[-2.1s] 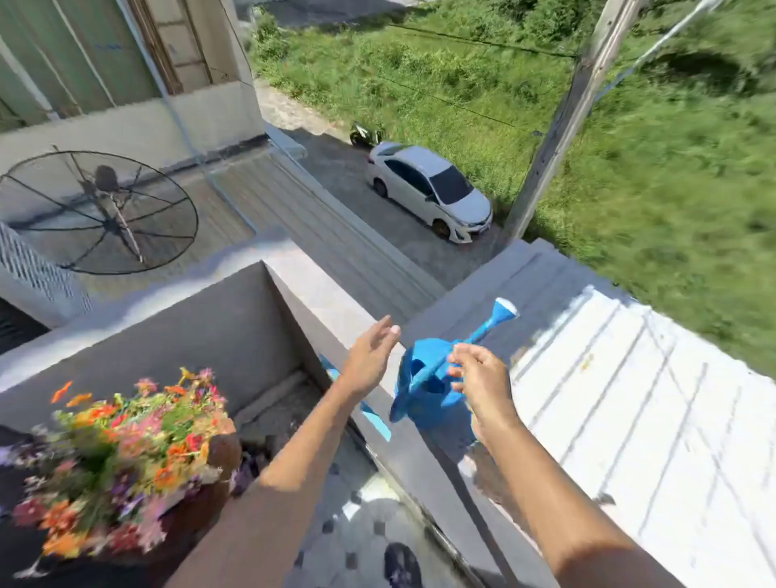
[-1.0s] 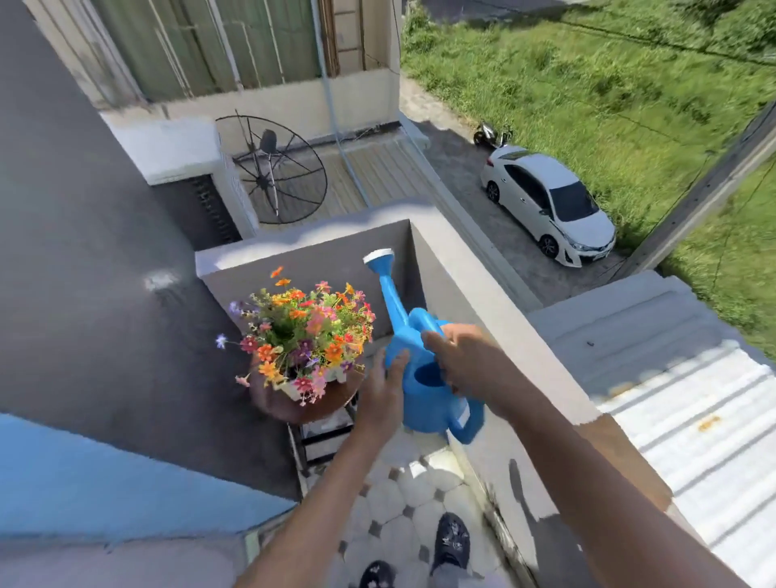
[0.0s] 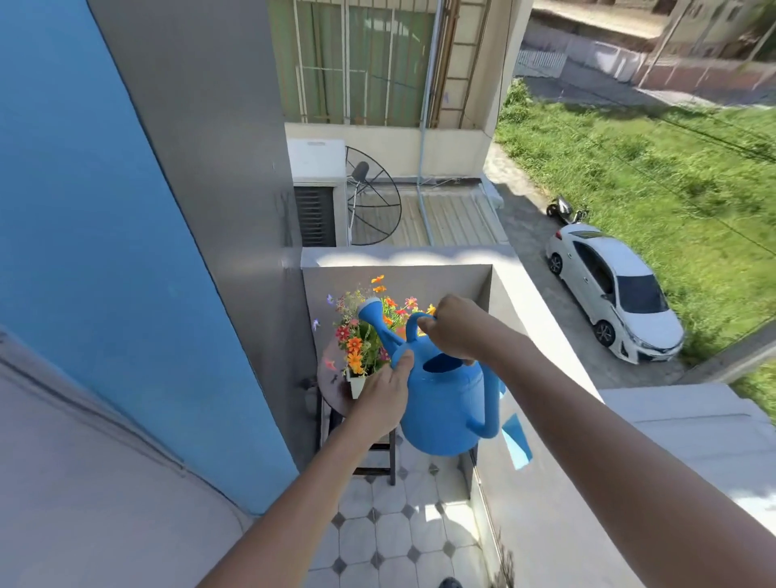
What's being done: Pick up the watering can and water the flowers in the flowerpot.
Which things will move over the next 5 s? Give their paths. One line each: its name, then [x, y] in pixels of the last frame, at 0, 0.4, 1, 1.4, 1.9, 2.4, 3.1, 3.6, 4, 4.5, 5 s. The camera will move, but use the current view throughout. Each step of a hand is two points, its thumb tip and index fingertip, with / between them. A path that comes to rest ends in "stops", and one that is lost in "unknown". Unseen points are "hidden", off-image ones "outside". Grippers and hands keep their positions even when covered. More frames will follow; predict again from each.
blue watering can: [441, 394] [480, 394] [487, 391] [446, 409] [484, 425] [515, 421] [470, 395] [459, 401] [485, 406] [495, 390] [526, 371]
left hand: [409, 344]/[415, 380] [462, 336]/[460, 378] [462, 339]/[462, 373] [418, 359]/[421, 389] [449, 372]/[454, 405] [491, 360]/[494, 386] [441, 338]/[452, 374] [428, 346]/[438, 381] [461, 349]/[468, 384] [477, 348]/[474, 364] [525, 340]/[521, 341]

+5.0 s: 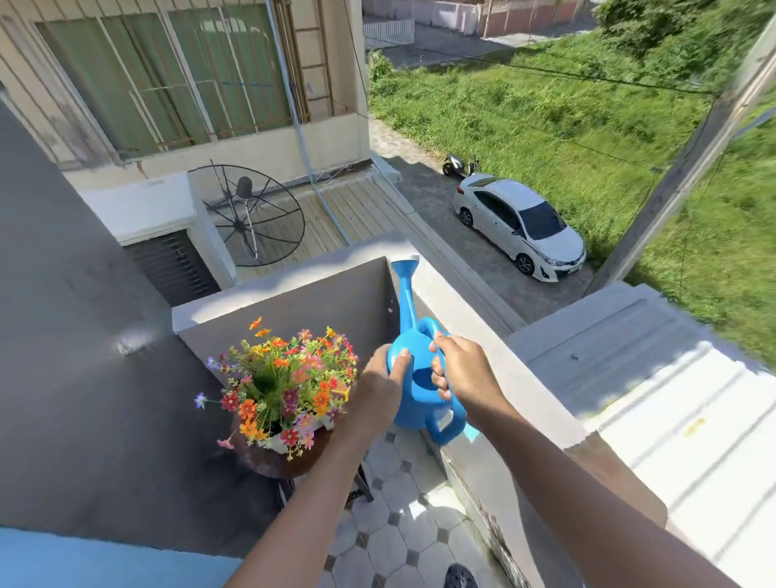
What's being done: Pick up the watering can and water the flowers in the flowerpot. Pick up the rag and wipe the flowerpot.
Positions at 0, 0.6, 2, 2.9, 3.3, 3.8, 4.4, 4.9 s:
blue watering can: [421, 379] [527, 361] [519, 363] stops
white flowerpot with colorful flowers: [286, 400] [286, 400] [286, 400] [286, 400] [286, 400] [287, 401] [260, 346] [209, 287]
brown rag: [621, 475] hidden [605, 479] [400, 440] [372, 424] [379, 381] [339, 344] [278, 286]
left hand: [405, 353]/[407, 350] [518, 337]/[518, 339] [595, 470]/[583, 456] [385, 402]/[385, 393] [333, 443]/[340, 447] [314, 427]/[319, 419] [257, 378]/[267, 374] [222, 327]/[232, 330]
right hand: [439, 339]/[433, 354] [536, 327]/[526, 337] [624, 483]/[641, 459] [408, 426]/[404, 424] [376, 417]/[389, 406] [379, 367]/[387, 372] [328, 308]/[326, 298] [295, 294]/[290, 277]

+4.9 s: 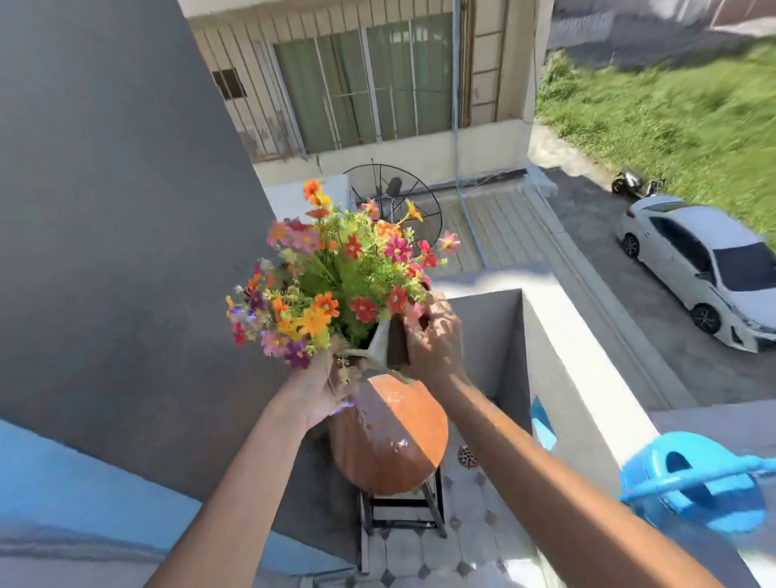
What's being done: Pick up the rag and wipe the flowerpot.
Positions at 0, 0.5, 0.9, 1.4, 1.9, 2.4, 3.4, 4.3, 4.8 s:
white flowerpot with colorful flowers: [342, 297] [341, 282] [345, 282] [348, 288] [347, 280] [344, 271] [340, 267] [352, 283] [386, 255]
brown rag: [403, 337] [414, 339] [400, 328] [408, 335] [415, 341] [405, 337] [402, 303] [446, 306] [447, 322]
left hand: [344, 344]/[351, 352] [338, 333]/[333, 341] [353, 329]/[359, 335] [339, 333]/[349, 338] [335, 320]/[339, 320] [332, 319]/[338, 317] [340, 309]/[349, 315] [302, 305]/[300, 312] [307, 306]/[319, 331]
right hand: [418, 332]/[417, 310] [411, 333]/[414, 314] [413, 284]/[412, 269] unknown

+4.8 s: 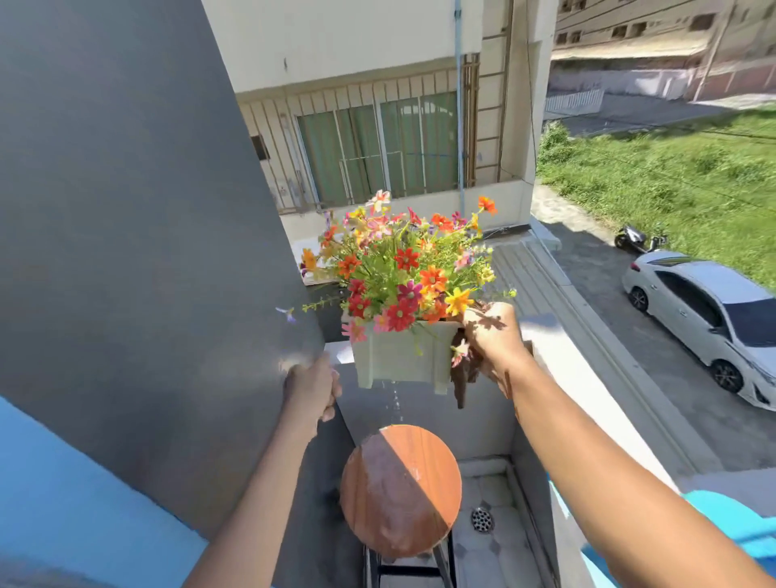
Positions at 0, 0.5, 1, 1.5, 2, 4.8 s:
white flowerpot with colorful flowers: [403, 306] [385, 308] [375, 317] [365, 311] [369, 317] [385, 308]
brown rag: [464, 370] [428, 385] [455, 335] [418, 364] [437, 372] [459, 316]
left hand: [332, 352]/[343, 377] [393, 350]/[402, 374] [372, 353]/[380, 368] [371, 352]/[377, 363] [371, 358]/[375, 362] [400, 358]/[403, 368]
right hand: [454, 314]/[459, 332] [423, 346]/[436, 356] [452, 302]/[450, 293] [408, 366]/[409, 342] [431, 381]/[428, 362] [450, 341]/[439, 317]

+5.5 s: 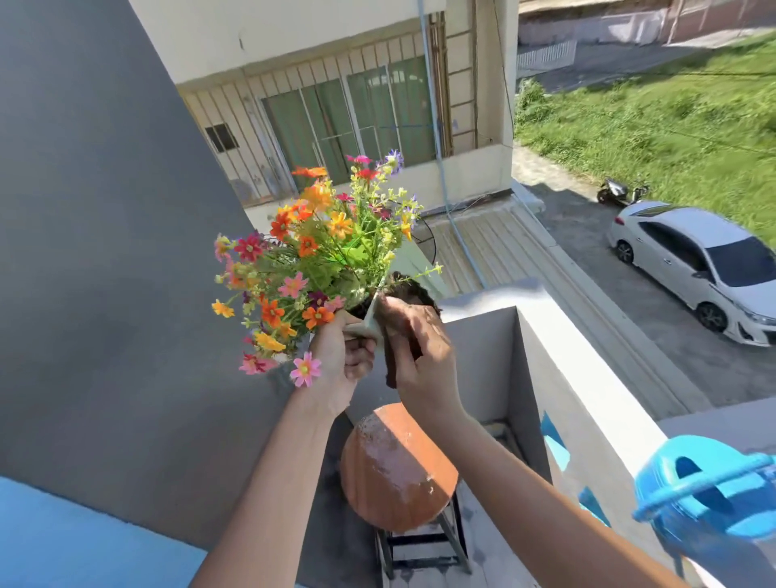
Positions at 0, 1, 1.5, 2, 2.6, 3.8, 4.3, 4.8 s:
white flowerpot with colorful flowers: [339, 279] [357, 292] [368, 306] [365, 322] [360, 298] [345, 290] [312, 288] [302, 273]
brown rag: [407, 321] [444, 291] [458, 345] [447, 371] [414, 372] [421, 362] [408, 315] [365, 327]
left hand: [360, 323]/[370, 335] [353, 345]/[354, 354] [332, 349]/[326, 360] [331, 350]/[324, 368] [380, 333]/[394, 352] [344, 356]/[350, 351] [328, 348]/[331, 349] [314, 337]/[322, 336]
right hand: [402, 323]/[392, 300] [438, 265]/[432, 262] [468, 287]/[468, 291] [453, 310]/[464, 313] [412, 322]/[420, 326] [417, 358]/[406, 338] [412, 298]/[405, 304] [358, 338]/[357, 309]

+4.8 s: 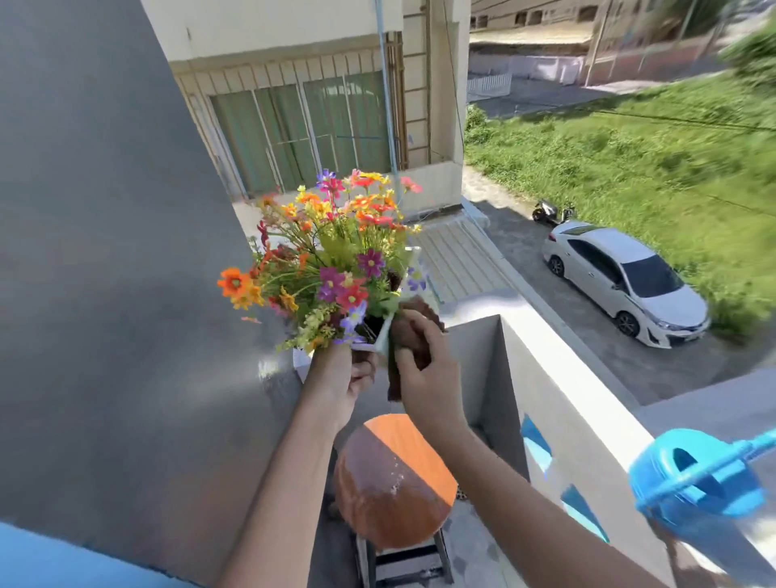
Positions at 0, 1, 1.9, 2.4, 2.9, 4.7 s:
white flowerpot with colorful flowers: [339, 279] [341, 279] [342, 274] [338, 261] [368, 282] [366, 283]
brown rag: [411, 336] [409, 358] [433, 300] [408, 329] [465, 315] [437, 323]
left hand: [349, 347]/[365, 346] [348, 333]/[355, 339] [346, 335]/[348, 335] [341, 321]/[351, 325] [340, 334]/[350, 347] [378, 342]/[393, 347]
right hand: [405, 347]/[401, 317] [410, 372]/[403, 341] [437, 276]/[432, 258] [400, 344]/[394, 316] [449, 263]/[444, 270] [465, 282]/[466, 259]

